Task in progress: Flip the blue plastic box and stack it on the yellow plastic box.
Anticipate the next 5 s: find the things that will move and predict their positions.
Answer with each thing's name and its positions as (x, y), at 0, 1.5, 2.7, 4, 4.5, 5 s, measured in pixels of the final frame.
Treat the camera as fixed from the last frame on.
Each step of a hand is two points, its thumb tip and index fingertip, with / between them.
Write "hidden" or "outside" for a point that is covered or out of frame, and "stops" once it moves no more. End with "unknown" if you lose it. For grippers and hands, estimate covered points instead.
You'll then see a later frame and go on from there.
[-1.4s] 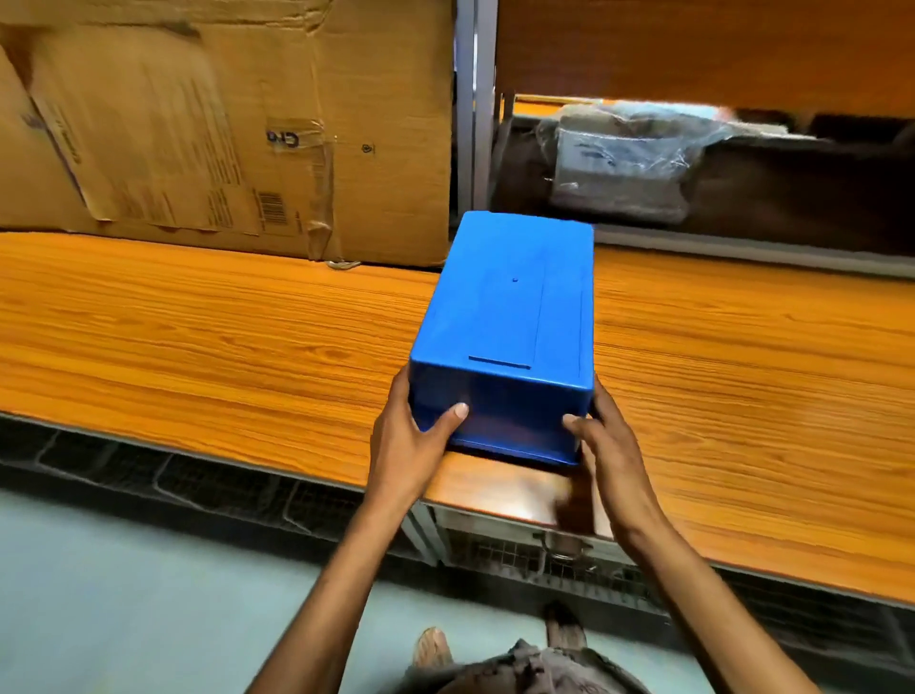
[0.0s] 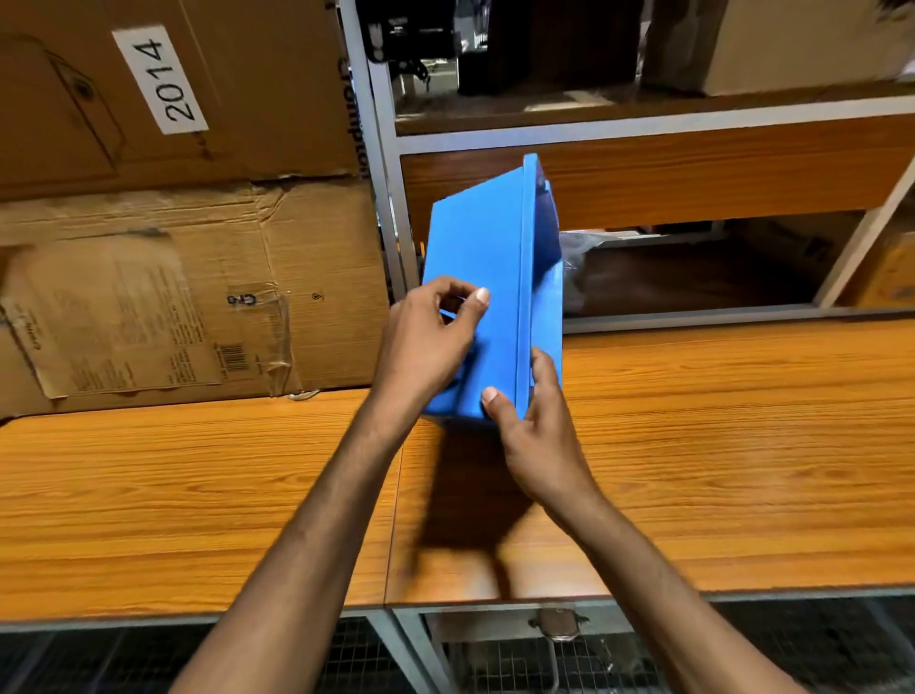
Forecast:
blue plastic box: (493, 293) (494, 328) (553, 462) outside outside outside
left hand: (486, 290)/(482, 304) (409, 278)/(397, 283) (473, 402)/(479, 410) outside outside outside
right hand: (484, 390)/(504, 347) (580, 365)/(620, 304) (667, 442)/(639, 410) unknown

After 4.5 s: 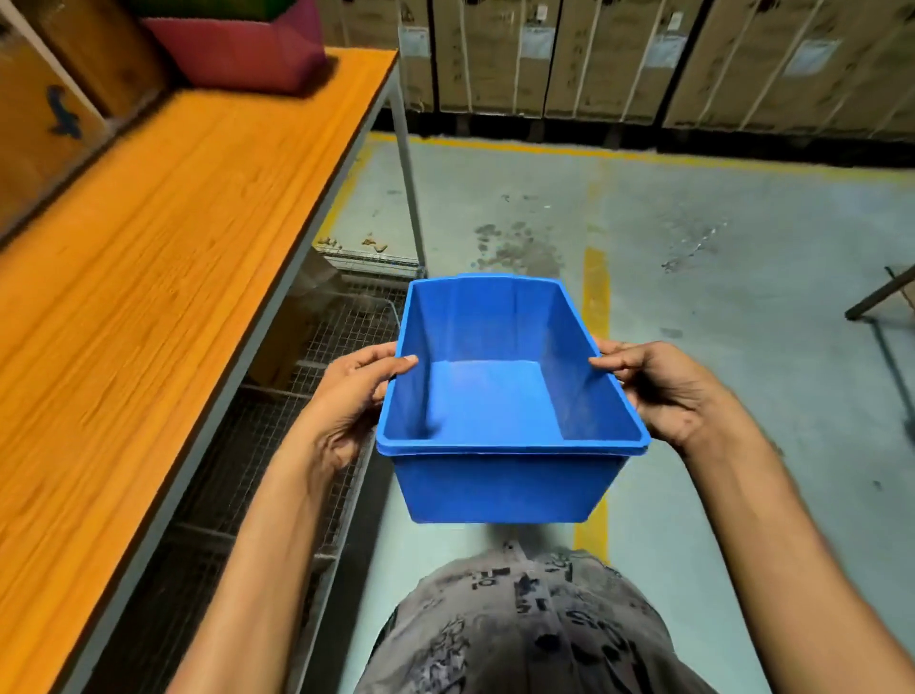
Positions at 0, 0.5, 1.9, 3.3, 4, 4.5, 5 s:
blue plastic box: (500, 398) (536, 199) outside outside outside outside outside
left hand: (416, 361)/(423, 353) (475, 208)/(475, 185) outside outside outside outside outside
right hand: (592, 369)/(564, 341) (609, 216)/(598, 184) outside outside outside outside outside

